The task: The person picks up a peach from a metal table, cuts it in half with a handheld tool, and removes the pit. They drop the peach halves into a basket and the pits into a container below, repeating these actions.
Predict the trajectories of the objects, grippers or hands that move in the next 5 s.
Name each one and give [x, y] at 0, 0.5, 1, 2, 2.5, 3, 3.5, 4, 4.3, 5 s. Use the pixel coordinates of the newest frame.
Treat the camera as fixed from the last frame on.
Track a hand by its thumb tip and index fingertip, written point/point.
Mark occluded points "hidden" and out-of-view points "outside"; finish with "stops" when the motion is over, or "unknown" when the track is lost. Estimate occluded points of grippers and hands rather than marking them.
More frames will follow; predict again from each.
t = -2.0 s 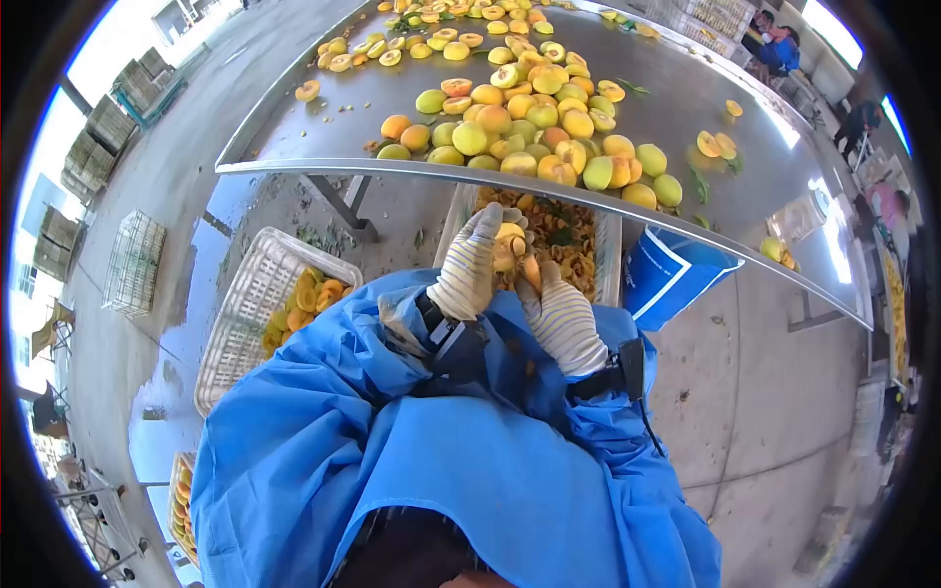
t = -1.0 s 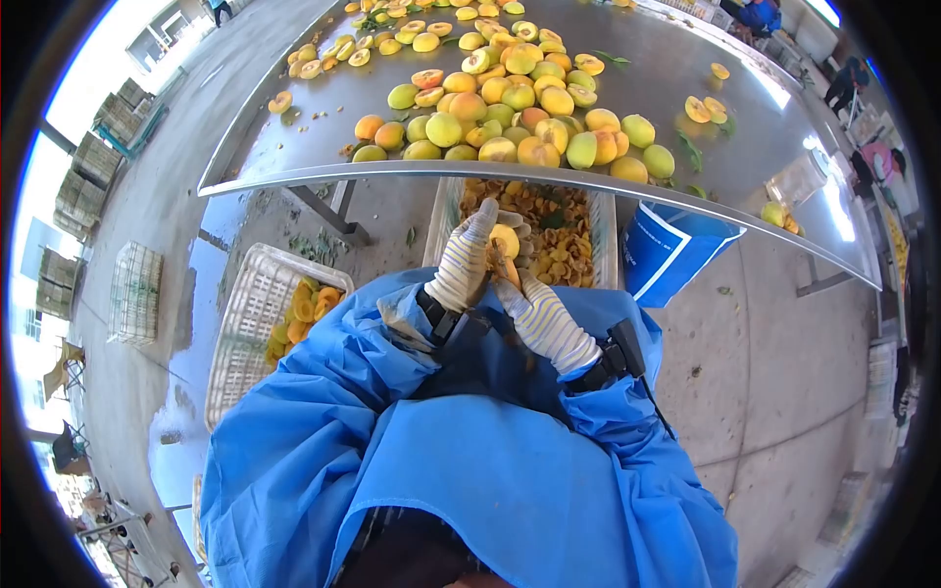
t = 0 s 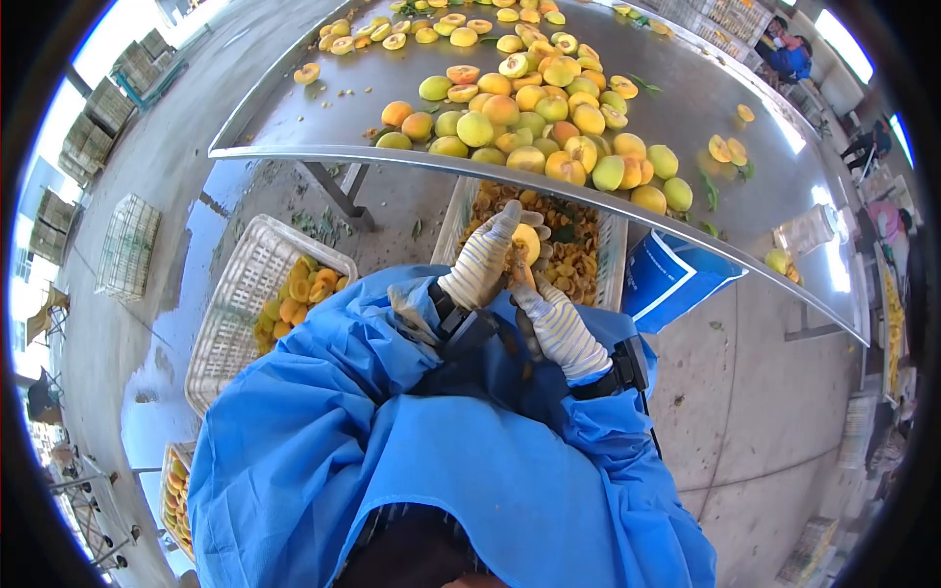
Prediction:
pitting tool with wooden handle: [523, 272] [559, 267] [566, 278] [546, 277] [553, 269] [538, 272] [526, 274] [530, 281] [529, 284] [529, 294]
orange peach half: [397, 113] [397, 113] [397, 113] [386, 103] [520, 236] [524, 252] [519, 250] [524, 258] stops
left hand: [510, 206]/[537, 222] [511, 212]/[521, 215] [499, 208]/[501, 196] [387, 114]/[391, 95] [499, 192]/[530, 206] [510, 215]/[534, 229] [507, 219]/[528, 232] [514, 227]/[523, 237] [522, 226]/[531, 246] [525, 222]/[538, 242]
right hand: [519, 283]/[513, 304] [571, 263]/[547, 285] [558, 288]/[577, 282] [542, 290]/[556, 279] [540, 287]/[548, 291] [529, 288]/[553, 288] [521, 287]/[515, 307] [523, 291]/[512, 309] [530, 288]/[524, 321] [533, 279]/[517, 313]

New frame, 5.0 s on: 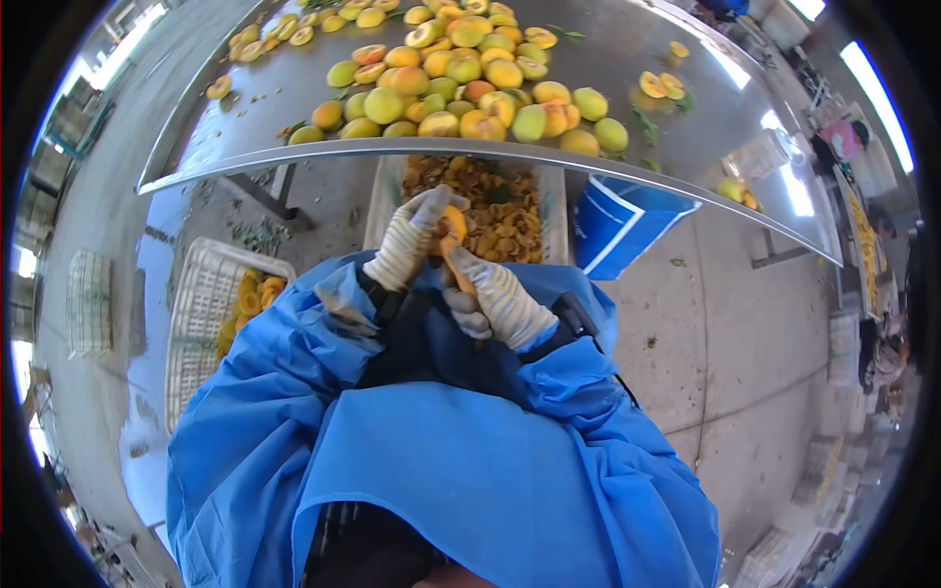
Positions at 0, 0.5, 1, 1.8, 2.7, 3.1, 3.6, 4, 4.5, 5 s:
pitting tool with wooden handle: [456, 263] [453, 259] [450, 260] [480, 229] [511, 217] [534, 102] [531, 102] [528, 94] [452, 204] [460, 214]
orange peach half: [451, 226] [445, 224] [448, 225] [424, 217] hidden hidden hidden hidden hidden hidden
yellow-orange peach half: [219, 88] [219, 88] [219, 88] [219, 88] [219, 88] [219, 88] [281, 73] [308, 47] [414, 178] [416, 186]
left hand: [440, 189]/[461, 207] [426, 183]/[460, 202] [433, 184]/[467, 209] [413, 178]/[432, 194] [213, 202]/[213, 189] [217, 94]/[192, 94] [285, 75]/[281, 66] [309, 36]/[306, 24] [358, 132]/[413, 115] [363, 167]/[419, 126]
right hand: [457, 246]/[448, 285] [465, 243]/[450, 278] [464, 243]/[449, 279] [482, 235]/[475, 263] [511, 230]/[516, 187] [518, 103]/[531, 89] [513, 106]/[530, 91] [514, 99]/[516, 99] [436, 233]/[460, 214] [444, 244]/[470, 229]

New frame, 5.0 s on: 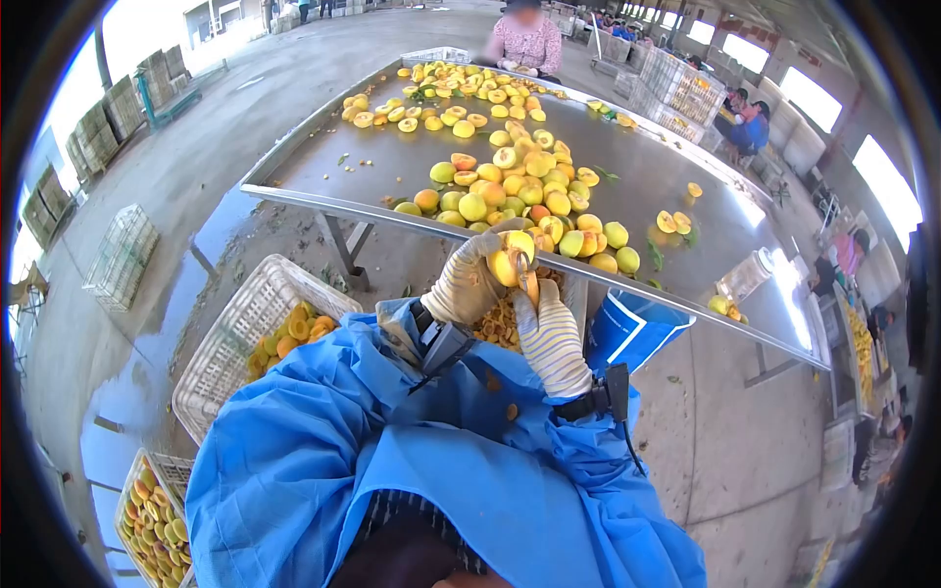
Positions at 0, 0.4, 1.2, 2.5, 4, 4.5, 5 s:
pitting tool with wooden handle: [529, 284] [519, 278] [512, 286] [544, 288] [546, 303] [543, 303] [530, 273]
orange peach half: [466, 176] [466, 176] [466, 176] [466, 176] [466, 176] [479, 201] [500, 244]
left hand: [493, 236]/[521, 224] [488, 247]/[511, 225] [508, 240]/[522, 252] [518, 243]/[524, 251] [454, 173]/[455, 163] [466, 186]/[459, 174] [490, 211]/[510, 220]
right hand: [517, 299]/[532, 295] [506, 291]/[522, 288] [509, 292]/[500, 303] [557, 276]/[533, 299] [536, 306]/[547, 309] [531, 307]/[544, 312] [522, 284]/[530, 284]

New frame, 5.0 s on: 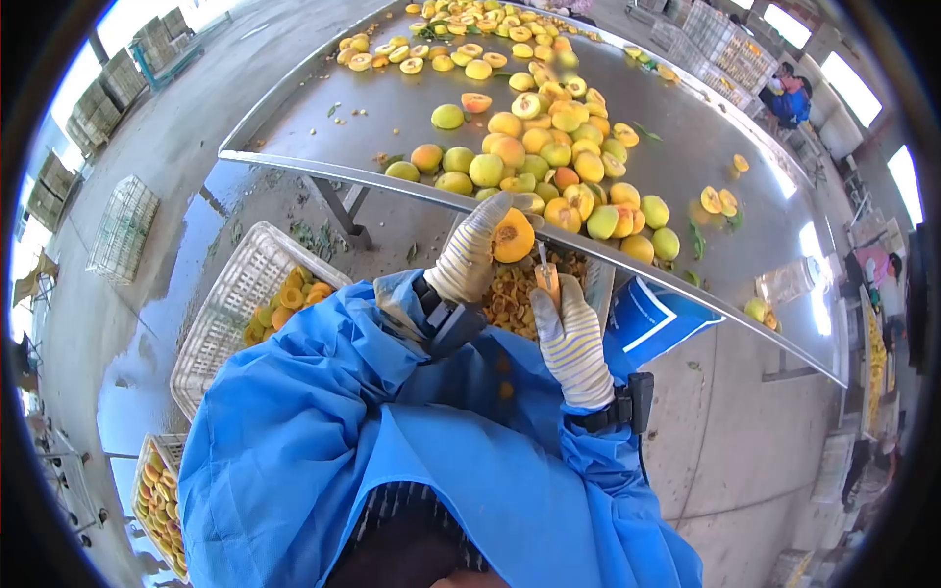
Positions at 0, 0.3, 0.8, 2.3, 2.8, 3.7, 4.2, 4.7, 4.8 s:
pitting tool with wooden handle: [547, 278] [540, 289] [540, 288] [570, 311] [568, 309] [541, 303] [549, 302] [538, 309] [543, 309]
orange peach half: [510, 235] [530, 261] [532, 263] hidden hidden hidden hidden hidden hidden
yellow peach half with blush: [506, 153] [506, 153] [506, 153] [506, 153] [509, 141] [534, 278] [544, 272] [533, 282] [535, 281]
left hand: [498, 194]/[527, 201] [518, 224]/[546, 234] [507, 221]/[541, 235] [419, 202]/[424, 169] [518, 117]/[520, 116] [543, 231]/[549, 267] [542, 228]/[561, 263] [556, 245]/[557, 278] [557, 245]/[563, 274]
right hand: [536, 294]/[546, 290] [530, 303]/[551, 302] [532, 303]/[554, 304] [562, 322]/[578, 313] [556, 320]/[568, 307] [535, 320]/[555, 314] [538, 317]/[556, 309] [535, 314]/[521, 331] [551, 310]/[531, 332]

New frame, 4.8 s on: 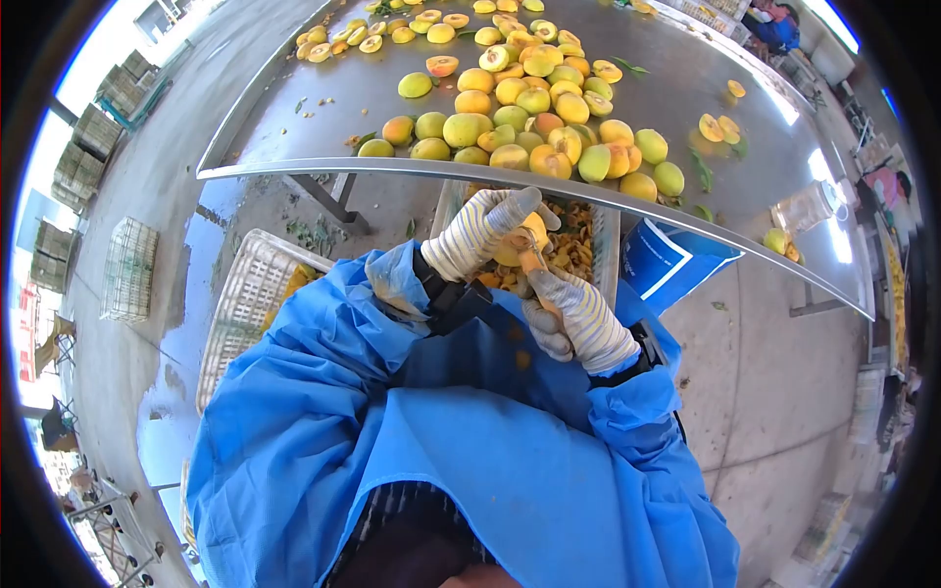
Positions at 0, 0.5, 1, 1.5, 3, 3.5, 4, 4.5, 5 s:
pitting tool with wooden handle: [534, 268] [526, 267] [534, 276] [536, 279] [539, 283] [527, 282] [540, 276] [601, 284] [579, 261]
yellow peach half with blush: [520, 238] [521, 237] [535, 237] [539, 239] [538, 245] [530, 256] [518, 243] hidden hidden
left hand: [535, 194]/[553, 225] [518, 185]/[546, 217] [539, 198]/[554, 221] [540, 205]/[557, 223] [531, 189]/[561, 230] [539, 203]/[555, 246] [518, 185]/[556, 229] [410, 213]/[406, 206] [392, 97]/[392, 84]
right hand: [542, 268]/[525, 295] [531, 263]/[515, 297] [544, 258]/[522, 293] [548, 263]/[527, 296] [546, 269]/[527, 306] [527, 282]/[520, 312] [562, 265]/[536, 295] [590, 297]/[604, 260] [570, 276]/[582, 236]

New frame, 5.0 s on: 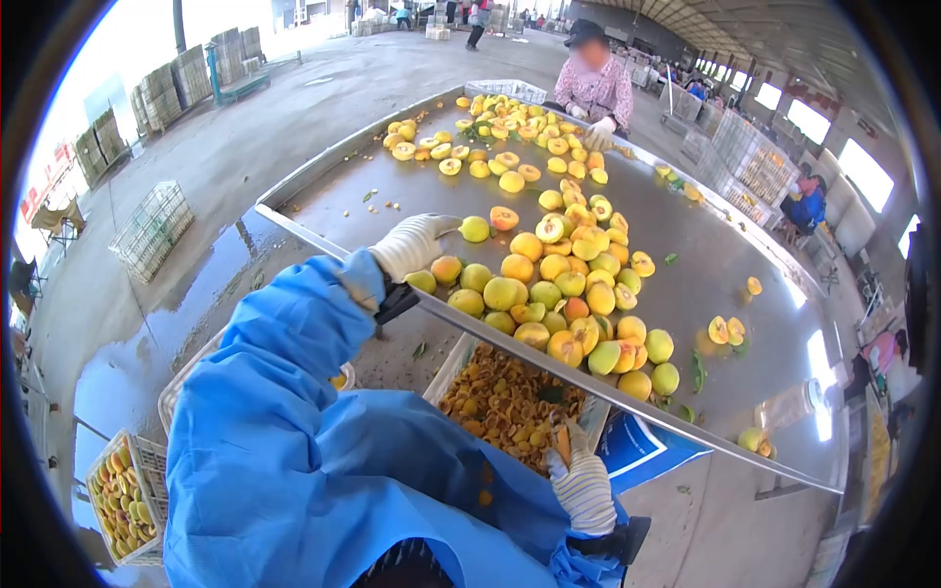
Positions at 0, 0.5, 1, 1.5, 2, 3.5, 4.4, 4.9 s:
pitting tool with wooden handle: [563, 442] [564, 442] [545, 442] [528, 438] [512, 443] [511, 446] [501, 455] [506, 460]
peach half with reddish flesh: [503, 218] [516, 219] [488, 261] [512, 418] [508, 425] stops
left hand: [455, 241]/[459, 227] [520, 223]/[505, 215] [485, 236]/[500, 240] [504, 381]/[528, 381] [510, 381]/[528, 404] [519, 389]/[526, 417] [524, 395]/[532, 413] [521, 386]/[539, 411]
right hand: [552, 453]/[573, 422] [546, 450]/[570, 425] [529, 452]/[542, 439] [516, 452]/[535, 451] [500, 458]/[519, 453] [499, 460]/[513, 445] [502, 453]/[486, 473] [519, 450]/[495, 468]

